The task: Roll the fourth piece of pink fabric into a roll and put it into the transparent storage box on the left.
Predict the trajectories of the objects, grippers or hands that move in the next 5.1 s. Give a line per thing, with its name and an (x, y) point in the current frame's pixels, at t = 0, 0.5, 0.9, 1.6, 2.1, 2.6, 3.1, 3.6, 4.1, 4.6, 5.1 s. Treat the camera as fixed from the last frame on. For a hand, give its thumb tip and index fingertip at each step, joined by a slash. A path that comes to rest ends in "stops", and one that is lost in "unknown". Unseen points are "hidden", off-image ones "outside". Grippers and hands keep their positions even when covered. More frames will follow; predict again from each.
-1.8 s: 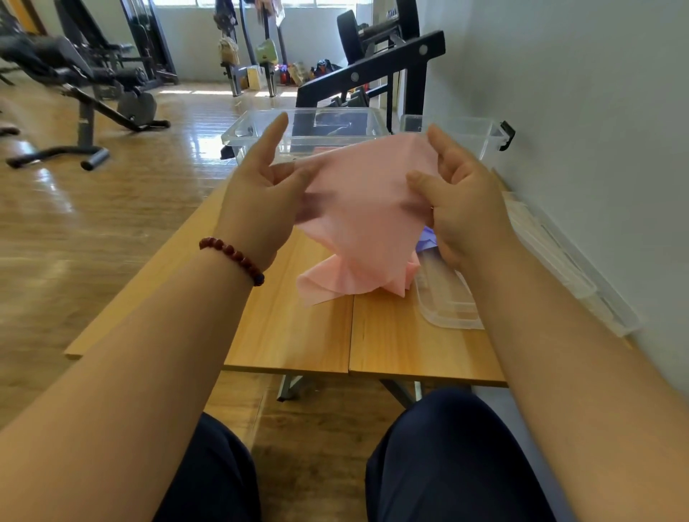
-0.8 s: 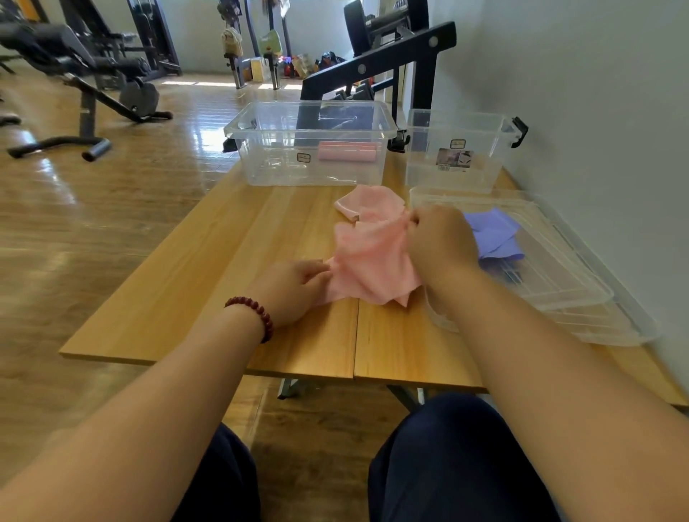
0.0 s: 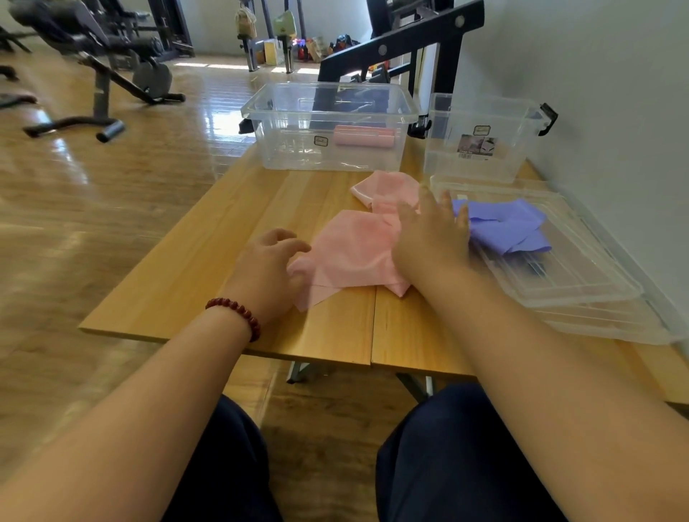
pink fabric strip: (355, 251) (359, 247) (363, 243) (395, 268) (377, 260) (375, 261) (375, 267) (382, 269) (381, 270) (378, 264) (371, 258)
left hand: (307, 262)/(311, 244) (317, 275)/(315, 254) (309, 267)/(319, 247) (376, 238)/(376, 227) (337, 231)/(329, 219) (338, 228)/(340, 226) (334, 237)/(342, 226) (347, 236)/(337, 216) (336, 222)/(340, 235) (342, 233)/(340, 210) (345, 243)/(338, 202)
right hand: (407, 229)/(397, 198) (350, 253)/(365, 223) (351, 260)/(329, 249) (422, 218)/(401, 221) (419, 218)/(413, 227) (409, 221)/(403, 227) (420, 226)/(411, 219) (442, 219)/(435, 222) (436, 227)/(456, 220) (392, 248)/(404, 240) (376, 261)/(398, 234)

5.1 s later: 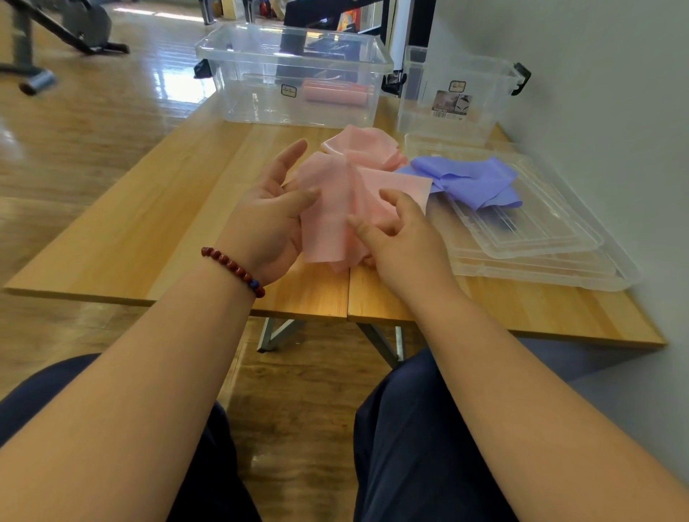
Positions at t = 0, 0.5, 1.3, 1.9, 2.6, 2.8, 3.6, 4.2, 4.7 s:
pink fabric strip: (347, 208) (356, 215) (369, 215) stops
left hand: (318, 190)/(310, 146) (315, 186)/(301, 159) (315, 188)/(322, 186) (309, 185)/(311, 190) (303, 183)/(307, 178) (307, 193)/(315, 184) (312, 199)/(317, 186) (307, 186)/(312, 184) (304, 185)/(311, 182)
right hand: (352, 209)/(374, 184) (386, 195)/(407, 157) (410, 230)/(394, 197) (428, 205)/(422, 211) (415, 209)/(411, 198) (414, 210)/(414, 200) (415, 200)/(420, 198) (420, 201)/(422, 199) (415, 208)/(418, 203)

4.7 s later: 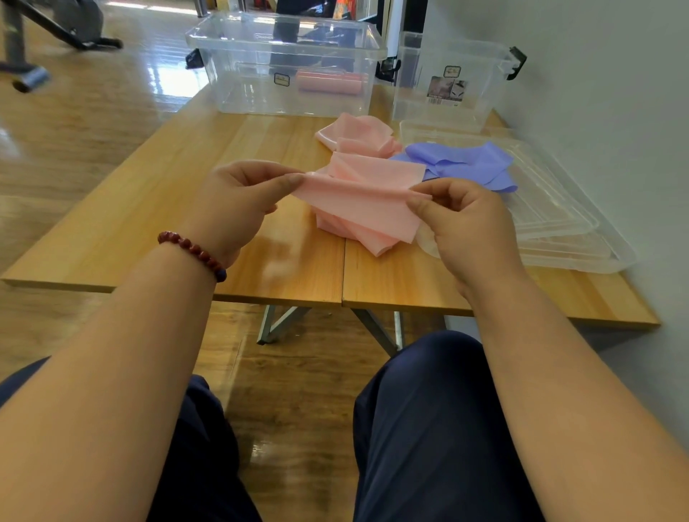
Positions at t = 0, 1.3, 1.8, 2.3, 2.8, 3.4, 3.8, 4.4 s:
right hand: (408, 192)/(411, 187) (423, 180)/(424, 177) (415, 183)/(416, 184) (419, 182)/(421, 182) (423, 183)/(422, 181) (431, 175)/(428, 175) (433, 175)/(429, 172) (433, 179)/(437, 174)

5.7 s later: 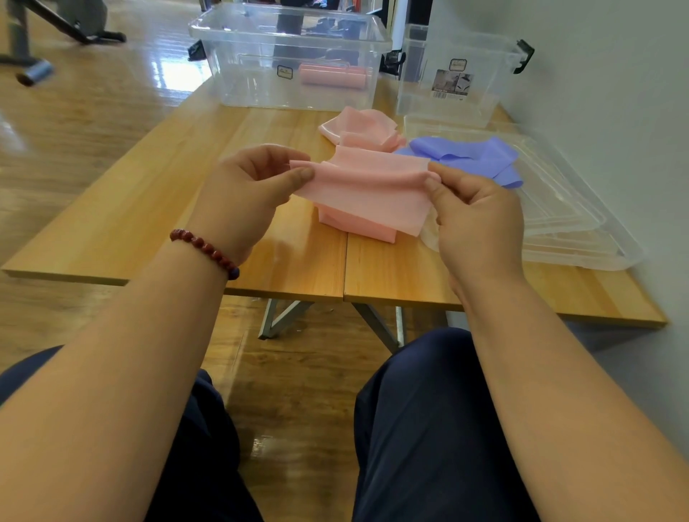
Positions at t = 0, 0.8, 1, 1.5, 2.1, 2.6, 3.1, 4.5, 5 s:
left hand: (307, 165)/(310, 157) (304, 159)/(302, 151) (303, 154)/(296, 143) (306, 161)/(305, 134) (298, 157)/(298, 150) (306, 158)/(308, 154) (299, 154)/(300, 145) (313, 162)/(315, 146) (308, 155)/(310, 143)
right hand: (432, 170)/(431, 156) (424, 173)/(425, 162) (430, 170)/(426, 170) (423, 178)/(426, 167) (427, 170)/(428, 167) (431, 164)/(433, 161) (412, 162)/(416, 155) (428, 177)/(430, 166) (434, 168)/(439, 164)

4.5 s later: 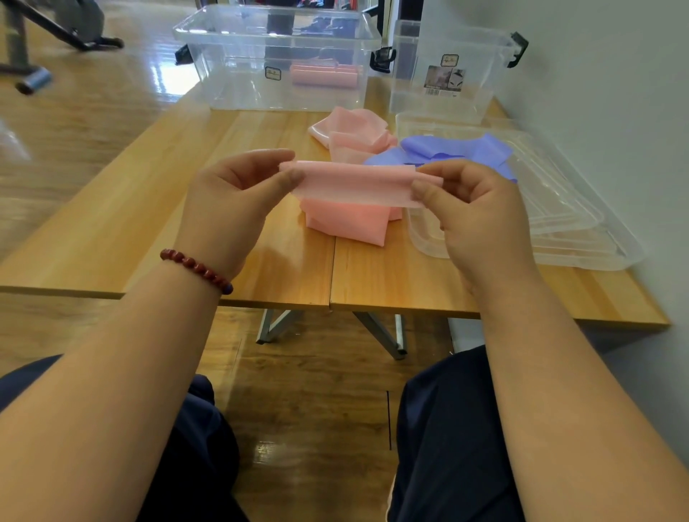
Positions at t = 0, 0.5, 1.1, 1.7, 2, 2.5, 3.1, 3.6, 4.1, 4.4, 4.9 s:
left hand: (294, 166)/(295, 149) (288, 158)/(289, 146) (291, 159)/(296, 158) (297, 166)/(298, 155) (293, 164)/(290, 143) (293, 161)/(299, 153) (309, 173)/(301, 154) (301, 165)/(296, 144) (300, 167)/(303, 154) (296, 164)/(301, 162) (302, 169)/(303, 158)
right hand: (414, 179)/(416, 167) (420, 169)/(425, 165) (426, 167)/(427, 165) (418, 173)/(418, 168) (423, 171)/(423, 171) (417, 173)/(415, 167) (417, 180)/(424, 159) (420, 180)/(418, 160) (429, 173)/(428, 164) (422, 173)/(415, 170) (407, 187)/(413, 168)

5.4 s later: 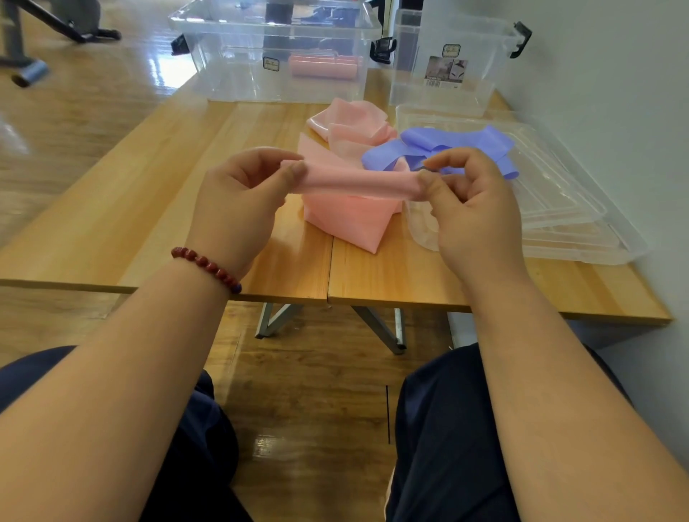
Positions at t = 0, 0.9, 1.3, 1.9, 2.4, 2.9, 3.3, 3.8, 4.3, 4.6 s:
left hand: (300, 160)/(305, 155) (299, 157)/(296, 139) (302, 160)/(306, 151) (310, 167)/(310, 146) (305, 160)/(308, 154) (309, 159)/(307, 159) (306, 156)/(301, 146) (305, 155)/(302, 149) (299, 151)/(291, 127) (297, 150)/(294, 135)
right hand: (425, 167)/(424, 166) (409, 175)/(411, 162) (414, 171)/(410, 170) (419, 170)/(416, 173) (410, 171)/(419, 164) (432, 157)/(418, 186) (418, 169)/(414, 176) (419, 165)/(428, 155) (420, 167)/(420, 157) (419, 164)/(420, 156)

